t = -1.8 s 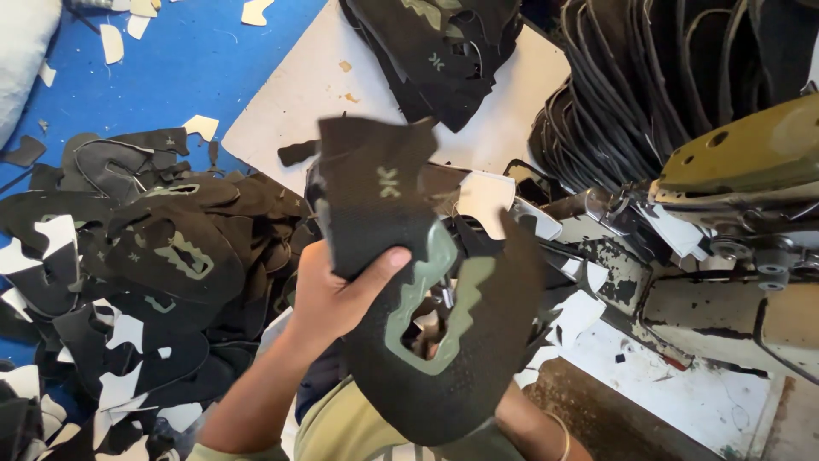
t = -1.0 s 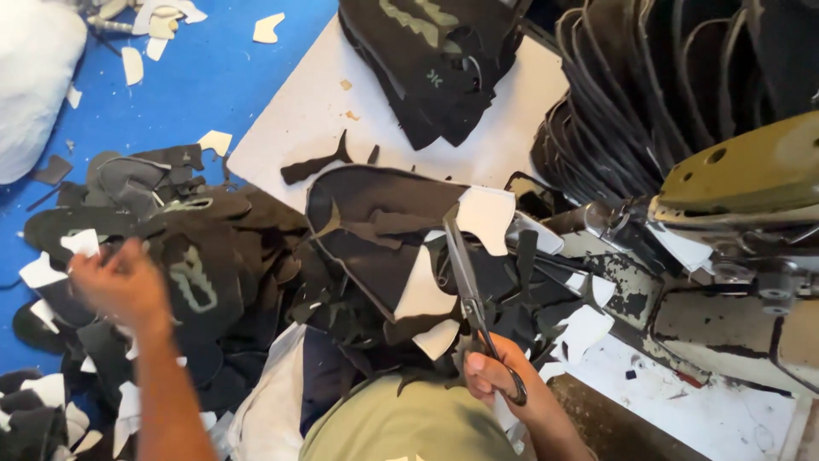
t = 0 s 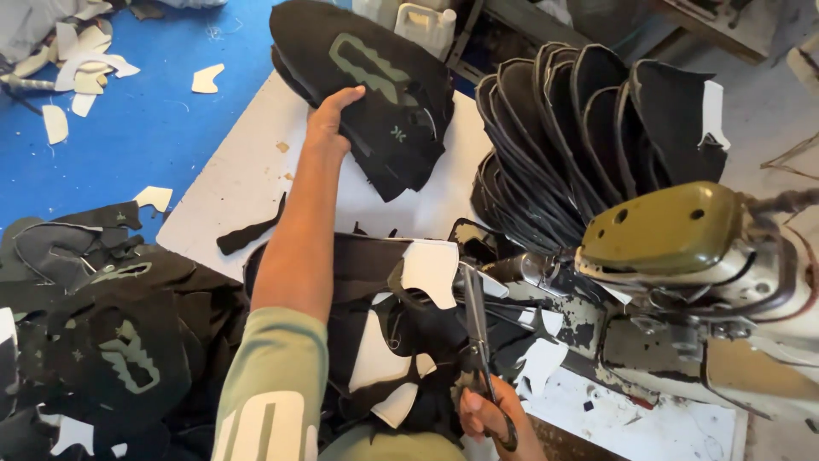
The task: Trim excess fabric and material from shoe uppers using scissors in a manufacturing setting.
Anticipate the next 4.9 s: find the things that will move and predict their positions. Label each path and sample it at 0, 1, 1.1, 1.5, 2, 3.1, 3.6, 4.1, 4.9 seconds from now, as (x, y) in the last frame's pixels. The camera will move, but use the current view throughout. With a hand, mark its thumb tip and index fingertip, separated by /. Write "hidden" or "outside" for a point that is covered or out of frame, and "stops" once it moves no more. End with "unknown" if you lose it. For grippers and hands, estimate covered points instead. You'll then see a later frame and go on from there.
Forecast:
metal scissors: (480, 352) (463, 356) (444, 343) (431, 342) (452, 363) (445, 398) (445, 409) (417, 319) (417, 348)
stack of black shoe uppers: (369, 96) (325, 385) (320, 396) (449, 452) stops
black shoe upper with green trim: (369, 79) (348, 331) (347, 339) (345, 333) (320, 349) (273, 308) (292, 314) (286, 320) (319, 321)
left hand: (360, 89)/(354, 77) (337, 310)/(312, 222) (341, 319)/(301, 232) (361, 336)/(293, 299) (335, 376)/(316, 331) (347, 336)/(337, 304) (359, 345)/(358, 321) (332, 321)/(337, 295) (348, 336)/(349, 305)
right hand: (470, 386)/(476, 405) (447, 402)/(447, 401) (431, 387)/(434, 391) (420, 378)/(432, 393) (437, 405)/(441, 407) (414, 411)/(403, 379) (417, 399)/(412, 358) (408, 395)/(402, 375) (421, 427)/(390, 344)

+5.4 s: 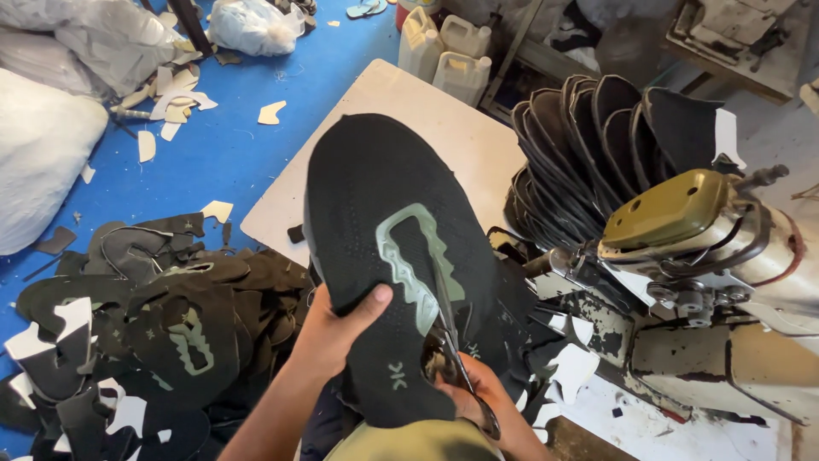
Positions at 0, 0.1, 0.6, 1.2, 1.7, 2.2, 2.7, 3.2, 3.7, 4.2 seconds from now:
metal scissors: (450, 339) (447, 339) (451, 344) (453, 343) (454, 345) (461, 350) (466, 340) (464, 341) (474, 321) (463, 339)
black shoe upper with green trim: (407, 262) (408, 263) (426, 271) (424, 277) (425, 291) (439, 299) (439, 293) (442, 303) (448, 295) (439, 310)
left hand: (382, 292)/(384, 274) (378, 284)/(378, 262) (391, 284)/(388, 248) (392, 277)/(391, 247) (398, 295)/(397, 254) (410, 306)/(407, 266) (408, 300)/(407, 268) (418, 307)/(418, 258) (422, 308)/(419, 279) (415, 301)/(410, 270)
right hand: (440, 388)/(437, 382) (440, 391)/(440, 387) (449, 399)/(439, 387) (443, 389)/(443, 388) (446, 396)/(447, 390) (449, 396)/(447, 380) (453, 389)/(444, 371) (452, 392)/(436, 353) (462, 397)/(443, 370) (453, 390)/(441, 362)

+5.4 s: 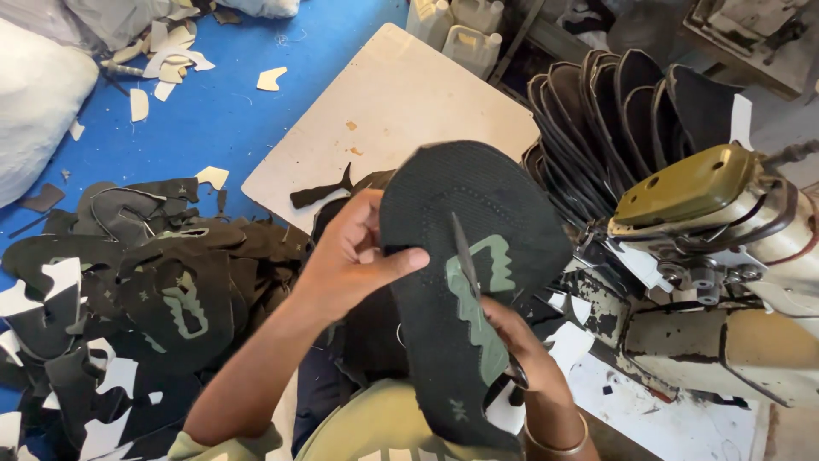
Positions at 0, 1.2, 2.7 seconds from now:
metal scissors: (473, 282) (470, 273) (453, 298)
black shoe upper with green trim: (471, 275) (476, 296) (476, 281)
left hand: (423, 262)/(422, 221) (418, 305)/(415, 251) (416, 293)/(413, 253)
right hand: (476, 350)/(447, 300) (458, 404)/(463, 374) (480, 430)/(482, 403)

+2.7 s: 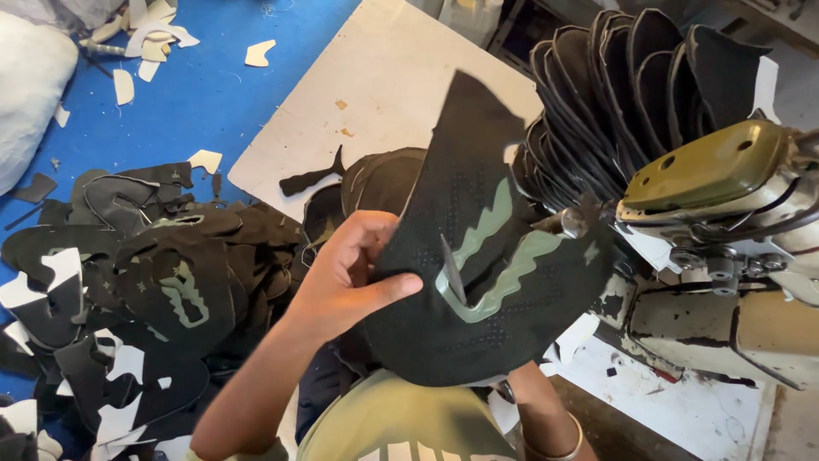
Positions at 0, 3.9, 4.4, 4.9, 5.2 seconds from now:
black shoe upper with green trim: (480, 275) (455, 312) (455, 324) (429, 346) (427, 338)
left hand: (416, 289)/(413, 246) (431, 277)/(429, 266) (419, 276)/(415, 266) (398, 270)/(393, 251) (396, 277)/(388, 264)

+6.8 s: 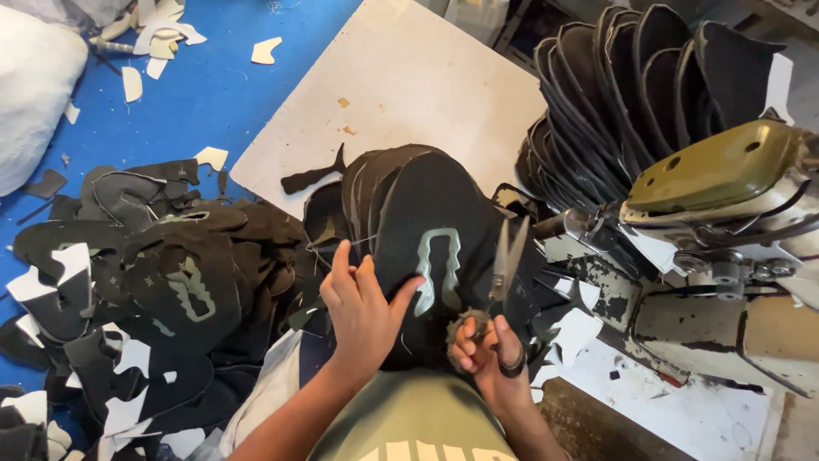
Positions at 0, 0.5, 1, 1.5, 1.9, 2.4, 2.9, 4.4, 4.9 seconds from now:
metal scissors: (499, 292) (537, 281) (517, 307) (469, 295) (474, 287) (474, 283) (481, 308) (464, 326) (464, 326)
black shoe upper with green trim: (435, 262) (366, 216) (385, 187) (386, 187) (398, 200) (400, 197) (425, 229) (428, 252) (434, 254)
left hand: (418, 283)/(363, 257) (356, 276)/(342, 247) (368, 232)/(364, 199) (400, 253)/(394, 223) (417, 270)/(415, 249) (415, 265)/(411, 238) (415, 271)/(412, 240) (404, 270)/(405, 236) (411, 271)/(412, 232)
right hand: (507, 316)/(474, 333) (515, 315)/(505, 328) (492, 368)/(480, 366) (458, 385)/(441, 335) (443, 367)/(432, 316) (459, 373)/(454, 344) (451, 361)/(432, 322) (451, 378)/(456, 373) (465, 399)/(448, 368)

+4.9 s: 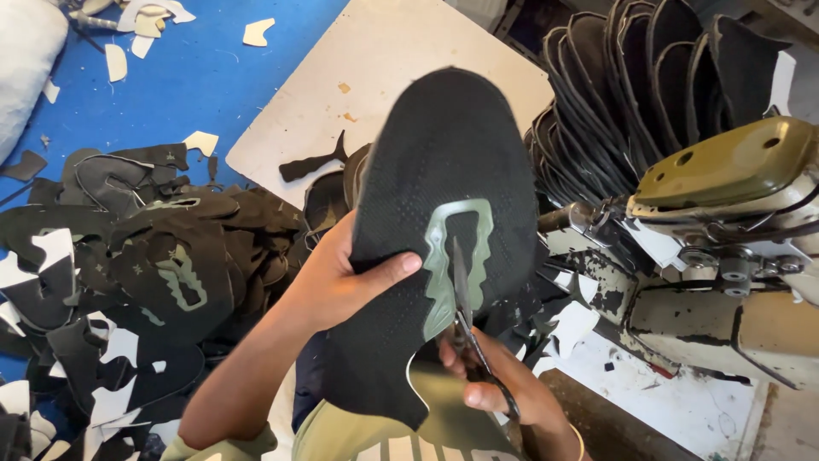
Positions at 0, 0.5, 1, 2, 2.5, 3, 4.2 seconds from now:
metal scissors: (463, 320) (460, 318) (478, 309) (465, 319) (463, 313) (474, 285) (466, 303)
black shoe upper with green trim: (444, 250) (440, 257) (452, 264) (443, 275) (445, 278) (448, 261) (449, 279)
left hand: (413, 265)/(414, 224) (409, 267)/(414, 231) (429, 285)/(425, 246) (424, 274)/(424, 230) (420, 276)/(422, 244) (427, 267)/(428, 241) (425, 261)/(418, 228)
right hand: (466, 394)/(446, 361) (453, 373)/(458, 370) (458, 371)/(445, 352) (464, 386)/(446, 358) (458, 381)/(459, 365) (459, 362)/(448, 322) (456, 371)/(432, 313)

